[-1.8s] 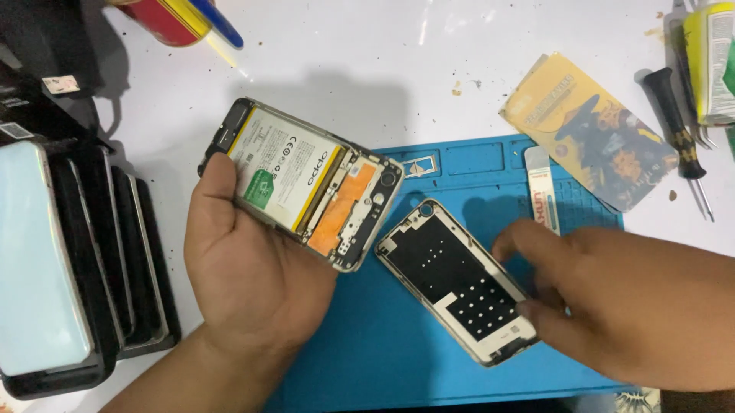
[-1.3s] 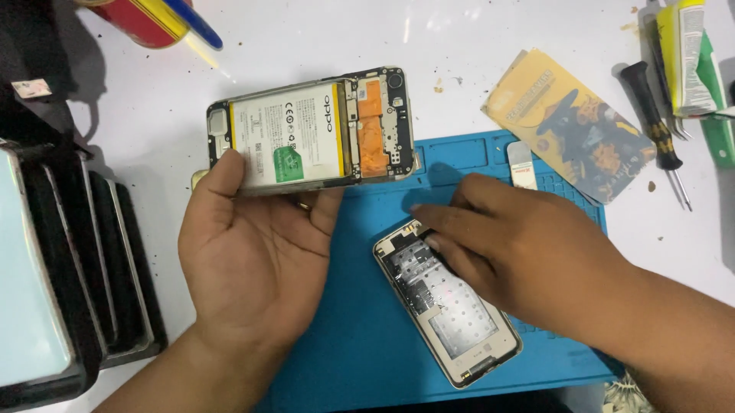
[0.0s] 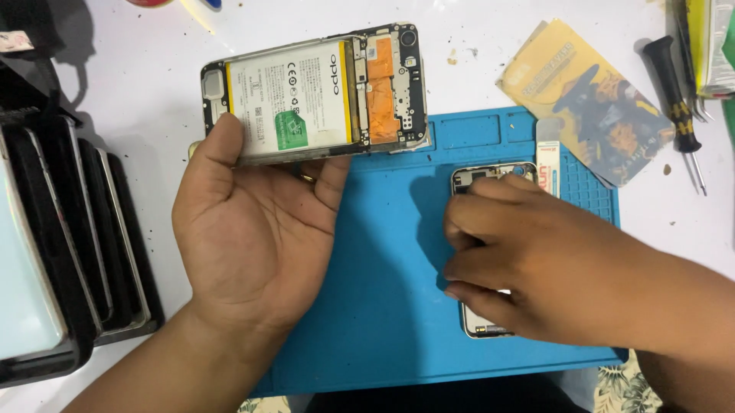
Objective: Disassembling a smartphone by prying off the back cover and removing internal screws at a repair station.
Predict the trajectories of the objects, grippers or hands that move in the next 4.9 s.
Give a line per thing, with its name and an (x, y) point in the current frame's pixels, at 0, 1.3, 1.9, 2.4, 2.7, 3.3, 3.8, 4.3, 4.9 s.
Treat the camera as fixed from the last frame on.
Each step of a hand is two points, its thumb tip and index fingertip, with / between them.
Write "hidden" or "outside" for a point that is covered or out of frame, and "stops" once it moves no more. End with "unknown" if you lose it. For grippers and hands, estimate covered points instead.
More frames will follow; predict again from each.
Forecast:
opened Oppo phone with exposed battery: (312, 96) (306, 96) (303, 92) (350, 111) (320, 97) (305, 103) (325, 148) (319, 146) (318, 143)
phone back cover: (491, 250) (499, 253) (499, 253) (465, 261) (448, 264) stops
silver SIM tray: (409, 147) (406, 148) (432, 167) (422, 238) stops
left hand: (227, 120)/(265, 79) (223, 122)/(261, 76) (220, 123)/(257, 73) (286, 143)/(294, 84) (265, 140)/(287, 73) (235, 127)/(273, 83) (271, 125)/(321, 95) (265, 127)/(312, 92) (263, 131)/(310, 85)
right hand: (448, 299)/(456, 289) (431, 143)/(432, 125) (461, 170)/(461, 163) (456, 187)/(464, 182) (424, 153)/(425, 146) (429, 144)/(436, 139) (423, 155)/(416, 150) (426, 156)/(421, 142) (425, 153)/(422, 144)

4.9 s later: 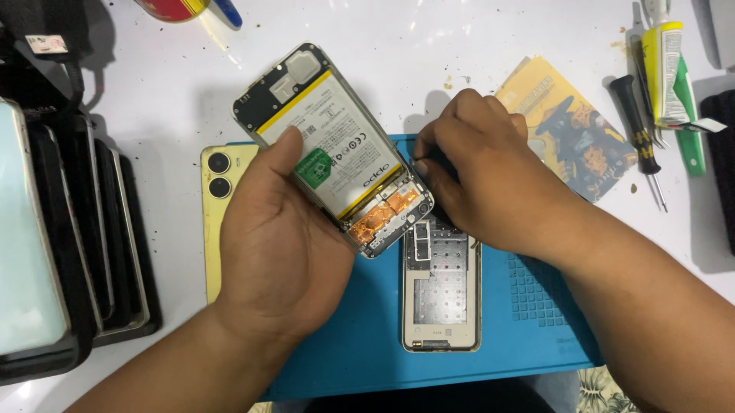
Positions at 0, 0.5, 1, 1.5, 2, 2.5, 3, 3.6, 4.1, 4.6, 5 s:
opened Oppo phone with exposed battery: (334, 149) (349, 160) (381, 181) (375, 172) (383, 163) (396, 156) stops
black and yellow screwdriver: (639, 138) (639, 138) (639, 138) (639, 138) (639, 138) (626, 87) (650, 172) (563, 231) (564, 229) (555, 234) (555, 237)
left hand: (289, 135)/(328, 99) (319, 144)/(343, 112) (358, 162)/(382, 135) (352, 159)/(367, 129) (362, 157)/(375, 132) (387, 174)/(394, 128) (385, 170)/(397, 130) (383, 173)/(397, 128) stops
right hand: (424, 165)/(422, 156) (425, 165)/(425, 156) (436, 169)/(439, 157) (483, 186)/(481, 181) (479, 258)/(476, 251) (618, 108)/(645, 65) (656, 122)/(627, 155) (577, 247)/(580, 221) (586, 248)/(584, 195) (613, 216)/(545, 197) (602, 268)/(576, 208)

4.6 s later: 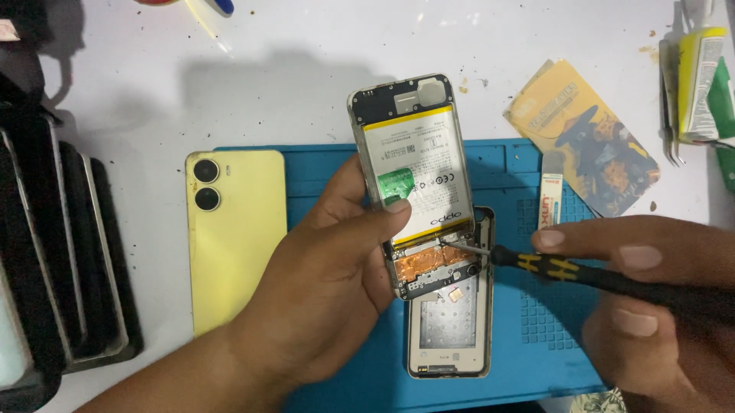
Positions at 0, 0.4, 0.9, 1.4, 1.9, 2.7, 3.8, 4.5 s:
opened Oppo phone with exposed battery: (415, 185) (415, 186) (411, 190) (410, 192) (418, 197) stops
black and yellow screwdriver: (591, 275) (587, 276) (551, 285) (535, 272) (534, 264) (538, 262) (553, 275) (539, 274)
left hand: (410, 206)/(421, 142) (407, 207)/(417, 142) (412, 208)/(420, 152) (412, 206)/(421, 155) stops
right hand: (669, 269)/(584, 235) (647, 321)/(620, 251) (550, 328)/(630, 312) (575, 312)/(598, 245) (564, 283)/(596, 263) (514, 285)/(602, 255) (545, 289)/(550, 286) (512, 302)/(587, 327)

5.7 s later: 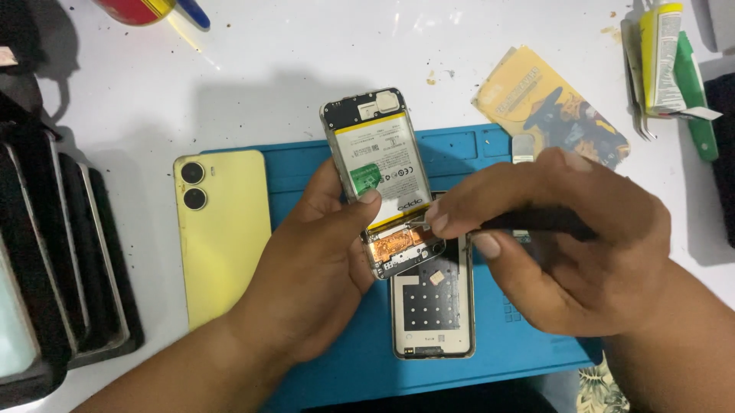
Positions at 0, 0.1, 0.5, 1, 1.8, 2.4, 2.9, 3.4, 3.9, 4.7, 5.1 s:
opened Oppo phone with exposed battery: (381, 182) (381, 182) (381, 182) (381, 182) (382, 180) (383, 180) (383, 180) (383, 180) (374, 174) (353, 169) (353, 169)
black and yellow screwdriver: (505, 223) (497, 232) (502, 232) (492, 242) (495, 237) (509, 234) (521, 223) (543, 199) (567, 134) (523, 161) (531, 133)
left hand: (378, 191)/(390, 146) (379, 192)/(391, 148) (378, 190)/(391, 146) (381, 192)/(391, 146) (379, 190)/(389, 146) (379, 190)/(391, 147) (380, 191)/(391, 143) (380, 190)/(391, 144) (358, 178)/(369, 134) (336, 173)/(348, 130) (336, 171)/(348, 127)
right hand: (489, 245)/(514, 183) (482, 268)/(545, 197) (485, 263)/(552, 193) (475, 276)/(547, 239) (483, 270)/(506, 226) (490, 246)/(500, 214) (502, 238)/(483, 205) (514, 230)/(639, 94) (538, 152)/(648, 21) (452, 222)/(456, 215) (467, 199)/(477, 190)

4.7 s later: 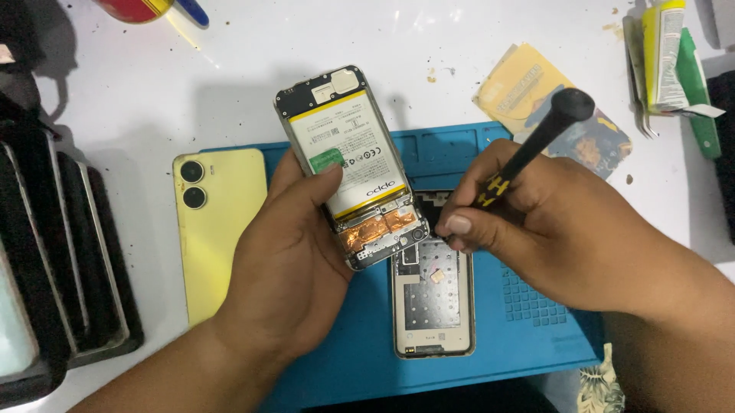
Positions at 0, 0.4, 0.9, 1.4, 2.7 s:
black and yellow screwdriver: (523, 158) (530, 131) (559, 132) (557, 188) (558, 159)
left hand: (334, 171)/(346, 128) (334, 169)/(346, 125) (351, 174)/(358, 130) (356, 175)/(361, 132) (398, 212)/(359, 141)
right hand: (451, 221)/(455, 214) (466, 197)/(476, 188) (486, 177)/(643, 27) (511, 214)/(628, 94) (519, 164)/(611, 82)

